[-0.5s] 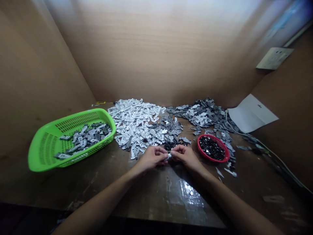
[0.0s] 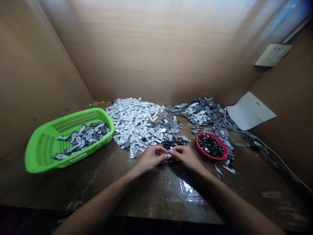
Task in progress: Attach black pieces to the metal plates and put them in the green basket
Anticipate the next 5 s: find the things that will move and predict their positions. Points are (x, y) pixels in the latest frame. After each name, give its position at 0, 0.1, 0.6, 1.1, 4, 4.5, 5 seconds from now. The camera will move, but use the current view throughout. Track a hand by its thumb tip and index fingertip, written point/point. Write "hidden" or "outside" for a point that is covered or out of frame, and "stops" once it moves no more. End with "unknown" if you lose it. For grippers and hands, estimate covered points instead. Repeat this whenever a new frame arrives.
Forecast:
gray metal plate with holes: (169, 156) (169, 155) (169, 151) (168, 150) hidden hidden (157, 130)
left hand: (170, 155)/(169, 154) (169, 154)/(168, 153) (168, 150)/(167, 150) (166, 150)/(165, 149) unknown
right hand: (171, 151)/(171, 155) (171, 150)/(170, 153) (171, 152)/(168, 145) (173, 149)/(169, 143) unknown

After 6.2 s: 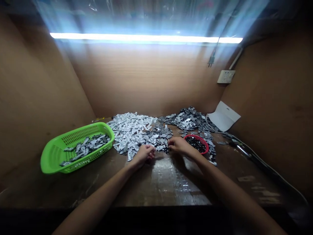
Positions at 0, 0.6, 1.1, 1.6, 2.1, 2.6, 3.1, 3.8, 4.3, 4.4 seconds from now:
left hand: (157, 149)/(156, 152) (158, 150)/(157, 154) (158, 151)/(158, 155) (158, 152)/(158, 155) (158, 152)/(158, 155) (158, 152)/(158, 156) (158, 157)/(159, 159) (159, 156)/(159, 159) (157, 153)/(157, 156) (157, 153)/(157, 156)
right hand: (169, 146)/(168, 146) (169, 146)/(169, 146) (167, 149)/(168, 148) (167, 152)/(167, 151) (167, 152)/(167, 152) (167, 151)/(167, 150) (156, 142)/(155, 143) (163, 146)/(161, 145) (162, 148)/(161, 148) (161, 151)/(160, 151)

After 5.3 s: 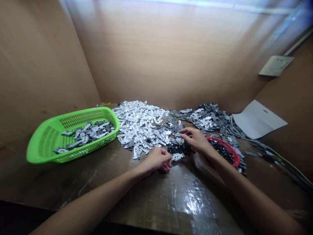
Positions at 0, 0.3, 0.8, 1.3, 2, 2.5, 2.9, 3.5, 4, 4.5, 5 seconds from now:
right hand: (180, 134)/(179, 132) (147, 120)/(153, 111) (141, 114)/(141, 109) (157, 133)/(154, 130) (179, 144)/(178, 142) (183, 146)/(180, 144) (186, 145)/(183, 143) (191, 141)/(187, 138) (187, 146)/(185, 147) (184, 149)/(183, 150) (183, 149)/(183, 150)

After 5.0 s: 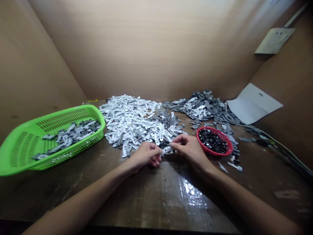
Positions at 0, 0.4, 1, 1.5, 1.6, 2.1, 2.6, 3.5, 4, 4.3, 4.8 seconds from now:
gray metal plate with holes: (167, 151) (167, 149) (167, 146) (166, 142) (150, 121) hidden hidden hidden hidden hidden hidden
silver slotted metal plate: (167, 149) (167, 147) (167, 144) (166, 141) (150, 120) hidden hidden hidden hidden hidden hidden
gray metal plate with holes: hidden hidden hidden hidden hidden hidden hidden (160, 153) (162, 153) (166, 153) (166, 156)
left hand: (164, 151)/(162, 156) (163, 149)/(160, 154) (164, 146)/(162, 151) (161, 142)/(158, 147) (144, 130)/(144, 132) (130, 123)/(134, 120) (182, 133)/(184, 132) (163, 146)/(166, 147) (166, 158)/(168, 152) (166, 156)/(166, 152) (167, 157)/(167, 154)
right hand: (172, 144)/(173, 145) (175, 142)/(174, 142) (176, 140)/(178, 147) (178, 139)/(177, 139) (190, 130)/(188, 128) (212, 138)/(207, 136) (210, 138)/(207, 137) (190, 144)/(189, 144) (188, 142)/(186, 144) (185, 144)/(185, 144) (182, 146)/(182, 144)

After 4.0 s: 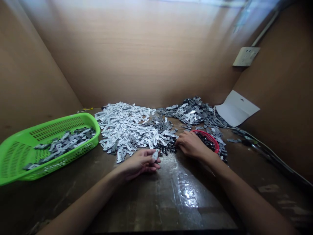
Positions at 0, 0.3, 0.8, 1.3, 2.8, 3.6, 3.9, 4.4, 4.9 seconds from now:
gray metal plate with holes: (155, 156) (158, 156) (159, 159) (159, 160) (159, 159) (160, 163) (161, 163) (160, 160) (161, 152)
left hand: (158, 161)/(160, 155) (158, 158)/(159, 155) (160, 160)/(160, 157) (160, 160)/(161, 159) (160, 160)/(160, 155) (161, 163)/(162, 152) (162, 163)/(162, 151) (161, 162)/(161, 150) (157, 153)/(154, 159)
right hand: (179, 145)/(178, 147) (177, 147)/(177, 147) (174, 149)/(174, 147) (172, 152)/(171, 150) (165, 159)/(167, 156) (162, 156)/(165, 161) (162, 157)/(167, 162) (165, 154)/(169, 160) (167, 147)/(171, 152)

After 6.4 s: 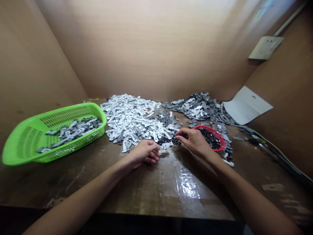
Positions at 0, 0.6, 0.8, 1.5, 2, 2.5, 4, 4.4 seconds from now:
gray metal plate with holes: (166, 146) (162, 150) (162, 151) (162, 150) (166, 148) stops
right hand: (178, 137)/(177, 137) (167, 152)/(165, 150) (167, 151)/(165, 149) (167, 152)/(164, 151) (177, 137)/(174, 134) (173, 135)/(170, 134) (174, 141)/(173, 141) (172, 144)/(171, 143)

